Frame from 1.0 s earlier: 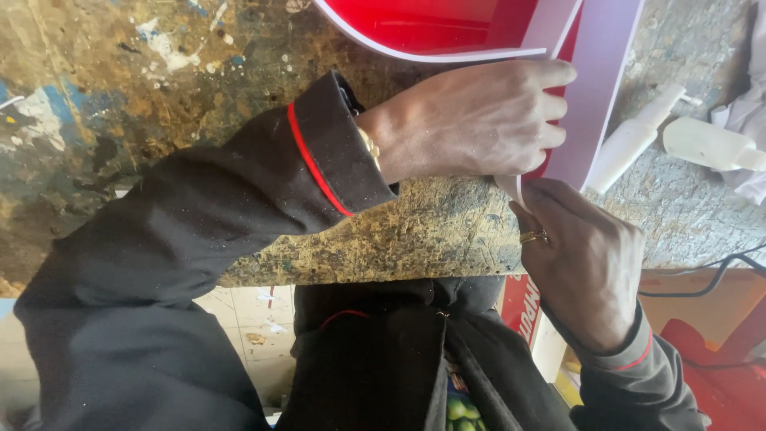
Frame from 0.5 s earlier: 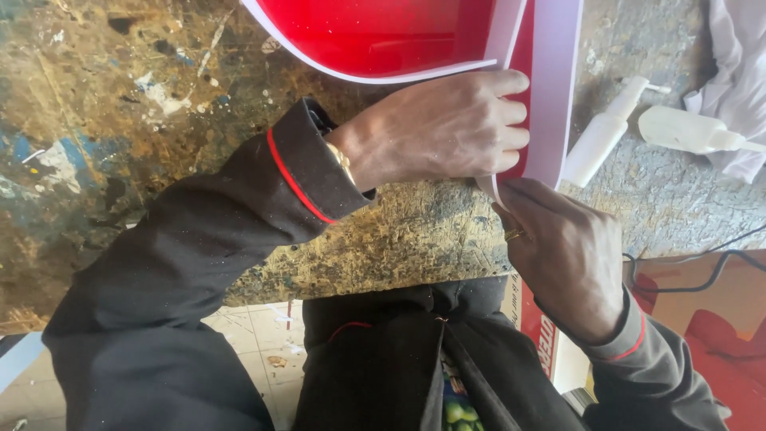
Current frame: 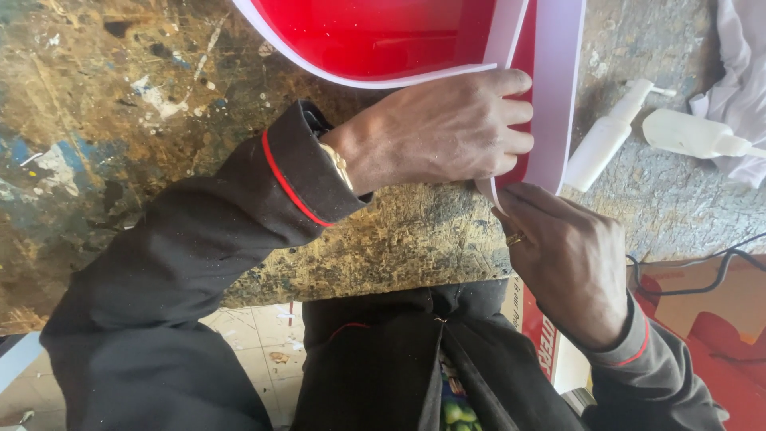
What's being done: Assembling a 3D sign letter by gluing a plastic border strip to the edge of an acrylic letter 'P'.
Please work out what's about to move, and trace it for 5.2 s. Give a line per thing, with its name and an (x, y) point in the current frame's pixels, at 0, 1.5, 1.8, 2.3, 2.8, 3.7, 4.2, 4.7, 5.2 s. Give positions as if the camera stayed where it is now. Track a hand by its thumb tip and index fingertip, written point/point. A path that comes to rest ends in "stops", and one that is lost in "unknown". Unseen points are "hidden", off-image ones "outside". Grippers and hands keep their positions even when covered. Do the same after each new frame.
translucent glue squeeze bottle: (689, 134) (689, 134) (689, 134) (689, 134) (716, 172) (606, 184) (606, 191) (611, 192) (642, 200)
left hand: (497, 135)/(474, 150) (489, 140)/(470, 148) (488, 139)/(466, 152) (476, 134)/(469, 150) (475, 140)/(487, 157) (476, 150)/(484, 159) (473, 147)/(488, 156) stops
right hand: (529, 217)/(496, 196) (507, 203)/(497, 198) (513, 208)/(492, 198) (572, 205)/(593, 208) (677, 174)/(700, 148) (589, 192)/(579, 166) (587, 199)/(579, 172) (588, 202)/(579, 173) (628, 202)/(614, 173)

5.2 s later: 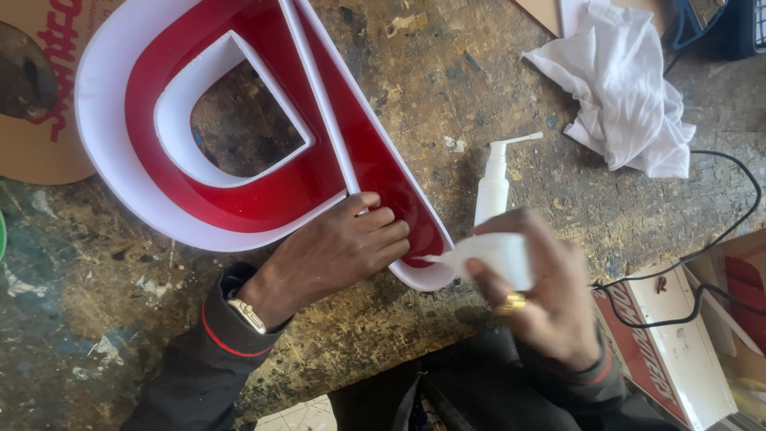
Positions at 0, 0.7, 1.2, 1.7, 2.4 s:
translucent glue squeeze bottle: (491, 257) (582, 151) (606, 160) stops
white spray bottle with long nozzle: (492, 195) (492, 195) (492, 195) (496, 230) (489, 246)
left hand: (381, 234)/(396, 240) (379, 232)/(395, 240) (383, 225)/(387, 244) (396, 239)/(392, 239) (387, 236)/(393, 238)
right hand: (477, 264)/(477, 235) (562, 156)/(608, 136) (500, 208)/(553, 201) (473, 230)/(495, 255) (470, 227)/(492, 266)

